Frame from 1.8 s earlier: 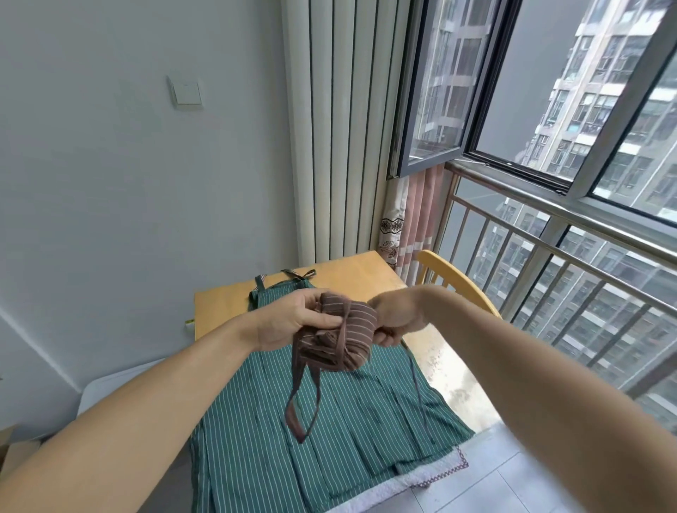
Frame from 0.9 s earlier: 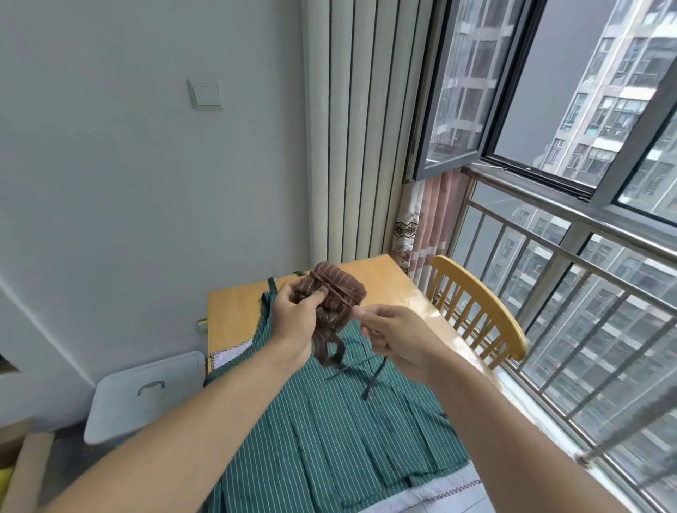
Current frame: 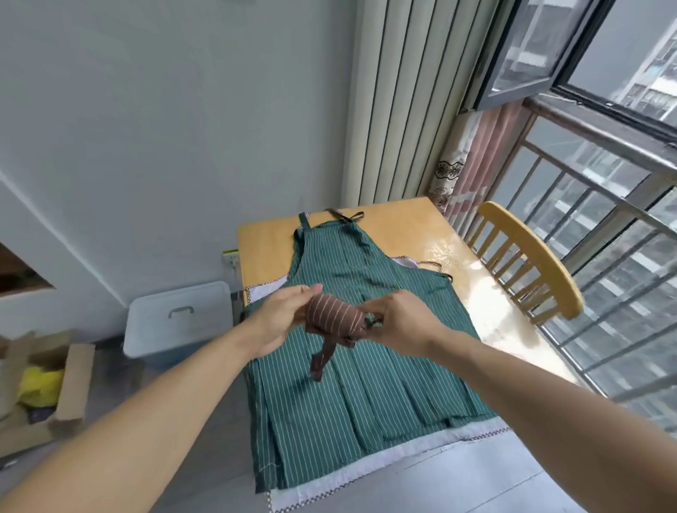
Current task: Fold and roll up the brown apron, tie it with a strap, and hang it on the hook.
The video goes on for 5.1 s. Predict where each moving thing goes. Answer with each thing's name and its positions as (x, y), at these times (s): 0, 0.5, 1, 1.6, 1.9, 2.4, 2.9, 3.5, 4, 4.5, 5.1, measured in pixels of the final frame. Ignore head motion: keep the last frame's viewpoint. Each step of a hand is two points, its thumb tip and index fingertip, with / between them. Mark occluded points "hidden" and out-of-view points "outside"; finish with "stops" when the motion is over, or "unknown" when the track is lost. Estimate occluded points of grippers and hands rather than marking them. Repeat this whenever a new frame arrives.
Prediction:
brown striped apron: (336, 318) (327, 337) (334, 380) (341, 385) (341, 388) (341, 388) (344, 388) (344, 392) (346, 386) (340, 386) (339, 388)
left hand: (319, 286)/(327, 303) (313, 322)/(308, 298) (334, 366)/(326, 345) (339, 379)/(325, 332) (340, 383)/(336, 345) (343, 375)/(343, 372) (345, 373)/(351, 371) (345, 377)/(351, 376) (348, 375)/(348, 386) (333, 362)/(337, 376) (334, 372)/(338, 387)
right hand: (357, 330)/(349, 314) (353, 339)/(338, 328) (357, 391)/(341, 377) (342, 366)/(358, 378) (342, 375)/(350, 376) (361, 383)/(360, 379) (365, 392)/(353, 382) (353, 384)/(350, 383) (356, 365)/(348, 362) (344, 386)/(346, 390) (349, 375)/(347, 374)

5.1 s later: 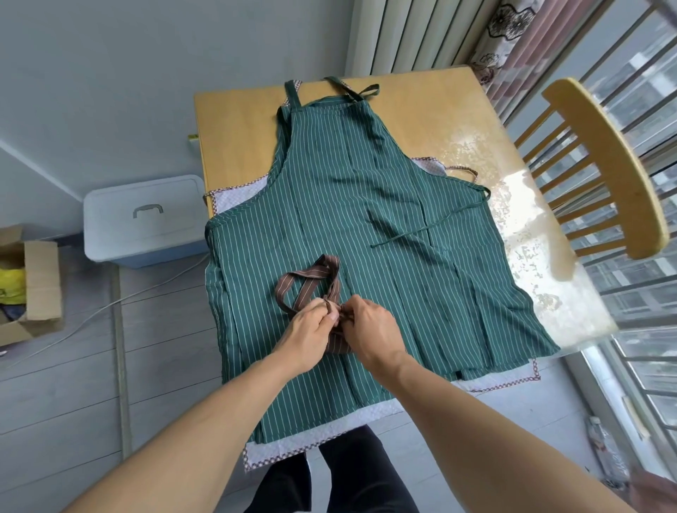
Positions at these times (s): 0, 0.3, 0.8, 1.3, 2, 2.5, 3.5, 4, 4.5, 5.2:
left hand: (332, 311)/(337, 330) (330, 307)/(335, 324) (327, 306)/(337, 313) (326, 309)/(332, 321) (336, 306)/(327, 308) (340, 317)/(348, 325) (341, 313)/(339, 329) (338, 316)/(339, 323) (341, 319)/(335, 321) (332, 335)/(334, 322)
right hand: (352, 314)/(349, 311) (353, 326)/(368, 338) (366, 312)/(373, 330) (362, 327)/(360, 333) (361, 335)/(368, 341) (348, 316)/(347, 315) (358, 318)/(357, 315) (343, 330)/(345, 320) (352, 325)/(354, 326) (349, 334)/(348, 342)

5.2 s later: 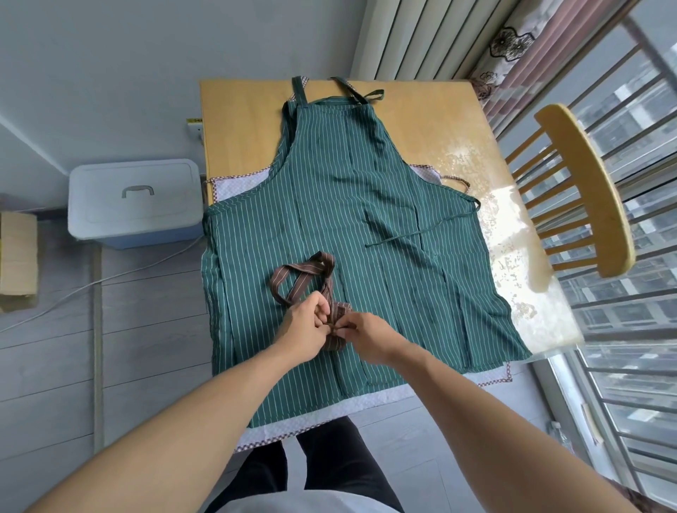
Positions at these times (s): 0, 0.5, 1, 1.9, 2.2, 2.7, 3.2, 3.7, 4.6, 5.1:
brown striped apron: (334, 327) (331, 327) (326, 327) (320, 322) (316, 319) (328, 286) (424, 317) outside outside hidden
left hand: (324, 328)/(327, 316) (327, 330)/(321, 333) (316, 324)/(310, 328) (318, 327)/(300, 319) (314, 331)/(313, 325) (314, 319)/(319, 294) (548, 398)/(486, 350) outside outside unknown
right hand: (340, 329)/(339, 336) (341, 329)/(336, 331) (344, 325)/(349, 333) (334, 308)/(350, 308) (330, 308)/(330, 316) (352, 291)/(339, 298) (466, 434)/(467, 391) outside unknown

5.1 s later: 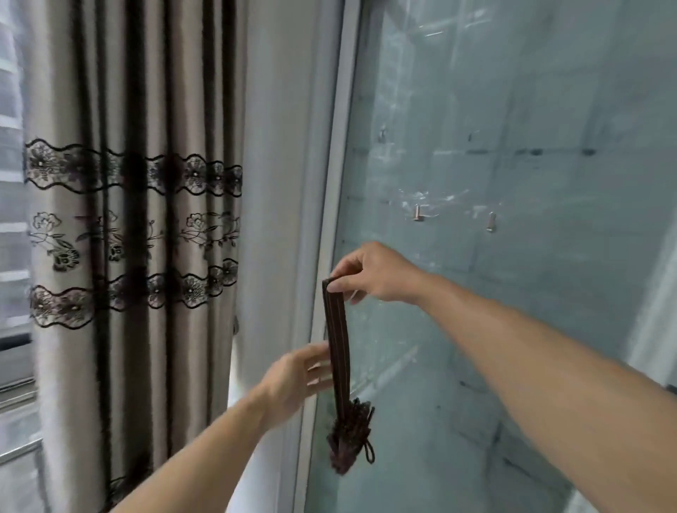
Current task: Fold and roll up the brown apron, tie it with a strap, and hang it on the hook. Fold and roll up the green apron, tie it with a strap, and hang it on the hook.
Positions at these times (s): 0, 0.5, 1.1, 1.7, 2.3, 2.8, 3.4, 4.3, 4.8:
brown striped apron: (348, 432) (396, 338) (404, 319) (412, 338) (413, 339) hidden hidden hidden hidden
left hand: (329, 352)/(344, 351) (424, 223)/(414, 227) (409, 203)/(413, 207) (419, 229)/(418, 230) (301, 293)/(300, 292) unknown
right hand: (332, 291)/(334, 288) (419, 209)/(420, 200) (431, 195)/(434, 193) (437, 214)/(434, 210) (297, 239)/(290, 242) unknown

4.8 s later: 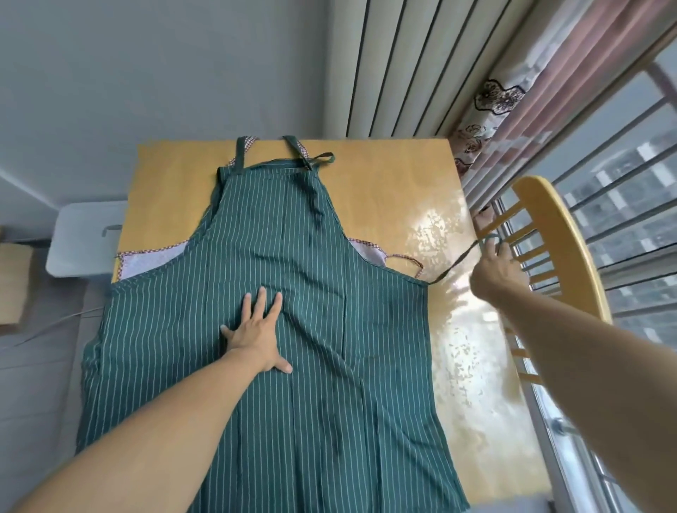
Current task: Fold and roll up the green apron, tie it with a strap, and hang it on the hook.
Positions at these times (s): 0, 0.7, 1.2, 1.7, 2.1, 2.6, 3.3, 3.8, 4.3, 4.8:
green striped apron: (286, 338) (277, 351) (227, 383) (200, 377) (200, 372) (182, 364) (201, 361) (213, 371) (215, 376) (159, 392)
left hand: (291, 372)/(276, 292) (280, 383)/(267, 317) (240, 450)/(255, 394) (152, 385)/(139, 368) (115, 380)/(99, 355) (169, 286)/(179, 303) (173, 337)/(159, 304) (196, 437)/(195, 355) (165, 512)/(203, 405) (121, 390)/(139, 383)
right hand: (489, 275)/(491, 239) (402, 372)/(423, 383) (327, 422)/(315, 401) (157, 453)/(166, 419) (290, 366)/(299, 329) (167, 245)/(181, 230) (244, 388)/(262, 387) outside/(289, 484) (267, 437)/(292, 418) (119, 455)/(128, 378)

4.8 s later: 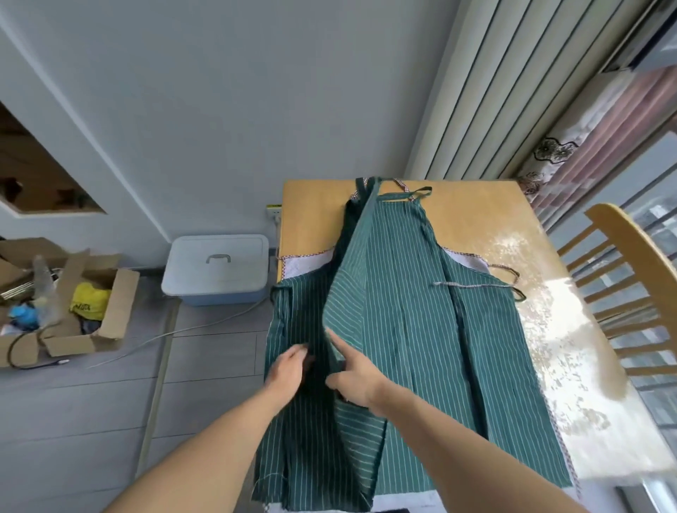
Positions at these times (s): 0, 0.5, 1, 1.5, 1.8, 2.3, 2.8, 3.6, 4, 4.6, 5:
green striped apron: (333, 354) (319, 352) (318, 351) (370, 351) (394, 399) (393, 401) (387, 398) (384, 398) (383, 397) (379, 351) (376, 350)
left hand: (313, 347)/(315, 348) (290, 365)/(291, 358) (297, 365)/(291, 338) (392, 380)/(395, 399) (387, 432)/(385, 456) (353, 353)/(344, 364) (355, 344)/(335, 328) (368, 399)/(373, 334) (380, 381)/(388, 372) (367, 342)/(356, 330) (364, 336)/(338, 319)
right hand: (334, 386)/(326, 333) (345, 392)/(354, 380) (343, 434)/(346, 435) (381, 366)/(362, 377) (411, 308)/(389, 330) (400, 349)/(411, 351) (407, 347)/(415, 348) (417, 485)/(389, 409) (415, 456)/(395, 432) (392, 315)/(400, 319) (395, 321)/(405, 315)

